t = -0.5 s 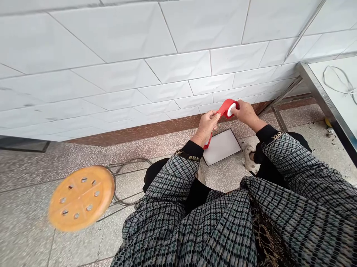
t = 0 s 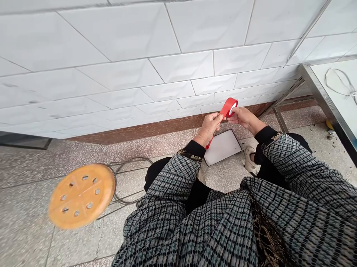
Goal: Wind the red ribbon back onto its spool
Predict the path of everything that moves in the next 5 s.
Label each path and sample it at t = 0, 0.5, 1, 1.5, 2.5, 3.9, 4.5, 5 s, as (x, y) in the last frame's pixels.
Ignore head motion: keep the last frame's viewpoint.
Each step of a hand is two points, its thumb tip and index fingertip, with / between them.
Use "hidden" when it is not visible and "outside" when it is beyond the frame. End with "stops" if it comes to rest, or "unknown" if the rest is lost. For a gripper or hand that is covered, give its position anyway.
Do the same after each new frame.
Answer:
spool of red ribbon: (230, 107) (228, 110) (225, 114) (229, 108) (227, 111) (227, 111) (227, 114) (225, 118)
left hand: (227, 112)/(225, 120) (228, 115)/(226, 111) (227, 121)/(225, 116) (222, 112)/(218, 113) (227, 117)/(225, 112) (226, 116)/(223, 125) (227, 122)/(227, 113) (226, 123)/(226, 118)
right hand: (230, 110)/(227, 112) (227, 113)/(225, 114) (228, 117)/(226, 109) (231, 111)/(232, 107) (225, 115)/(224, 116) (225, 114)/(223, 116) (225, 117)/(222, 120) (227, 120)/(227, 116)

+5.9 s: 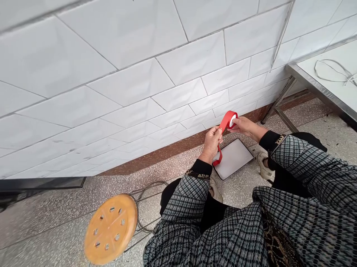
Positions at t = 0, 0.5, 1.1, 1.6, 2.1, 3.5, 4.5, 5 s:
spool of red ribbon: (231, 120) (228, 121) (225, 126) (231, 120) (228, 121) (225, 127) stops
left hand: (225, 127)/(221, 132) (227, 128)/(224, 124) (225, 131)/(224, 131) (223, 127)/(221, 132) (227, 128)/(226, 132) (228, 134)/(225, 128) (227, 130)/(224, 125) (229, 132)/(227, 124)
right hand: (231, 122)/(227, 123) (227, 125)/(224, 126) (227, 129)/(225, 126) (233, 121)/(233, 119) (227, 124)/(225, 126) (225, 129)/(226, 126) (227, 125)/(226, 127) (226, 126)/(224, 131)

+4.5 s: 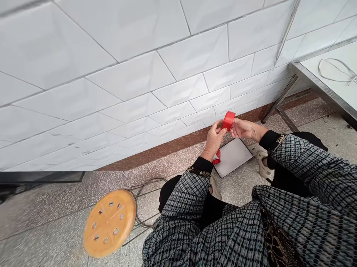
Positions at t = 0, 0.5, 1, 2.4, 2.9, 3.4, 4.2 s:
spool of red ribbon: (229, 121) (228, 123) (230, 121) (243, 155) (244, 163) (244, 154) (243, 154)
left hand: (228, 128)/(225, 123) (230, 130)/(228, 122) (226, 128)/(223, 127) (247, 164)/(239, 153) (250, 176)/(243, 163) (239, 164)/(237, 168) (245, 161)/(242, 169)
right hand: (228, 123)/(226, 125) (226, 124)/(225, 129) (232, 122)/(230, 121) (240, 156)/(240, 161) (243, 164)/(246, 161) (244, 154)/(245, 152) (240, 156)/(241, 160)

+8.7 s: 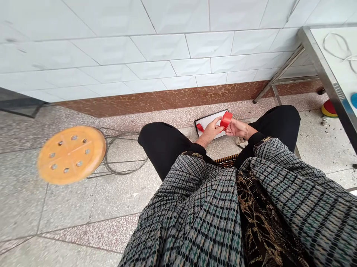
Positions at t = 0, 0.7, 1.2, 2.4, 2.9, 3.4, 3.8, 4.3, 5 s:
spool of red ribbon: (226, 119) (229, 120) (228, 118) (223, 121) (228, 117) (225, 119) (225, 120) (223, 118) (221, 66)
left hand: (225, 128)/(225, 119) (223, 121)/(221, 123) (223, 124)/(222, 127) (224, 127)/(223, 123) (222, 122)/(220, 125) (225, 124)/(221, 128) (224, 127)/(222, 120) (224, 125)/(221, 119) (216, 63)/(210, 74)
right hand: (224, 122)/(223, 124) (228, 122)/(227, 119) (226, 122)/(225, 121) (225, 124)/(227, 122) (229, 120)/(230, 117) (222, 122)/(222, 124) (221, 122)/(221, 125) (223, 120)/(223, 117) (221, 73)/(224, 72)

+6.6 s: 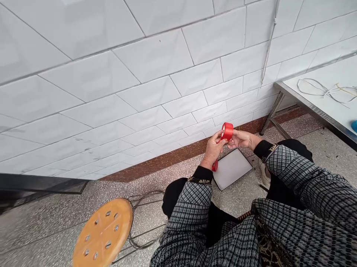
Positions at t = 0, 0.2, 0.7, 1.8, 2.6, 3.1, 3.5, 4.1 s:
left hand: (228, 139)/(224, 131) (228, 140)/(224, 132) (226, 138)/(222, 135) (227, 140)/(222, 135) (228, 142)/(226, 136) (225, 139)/(223, 142) (227, 142)/(224, 144) (229, 142)/(226, 145)

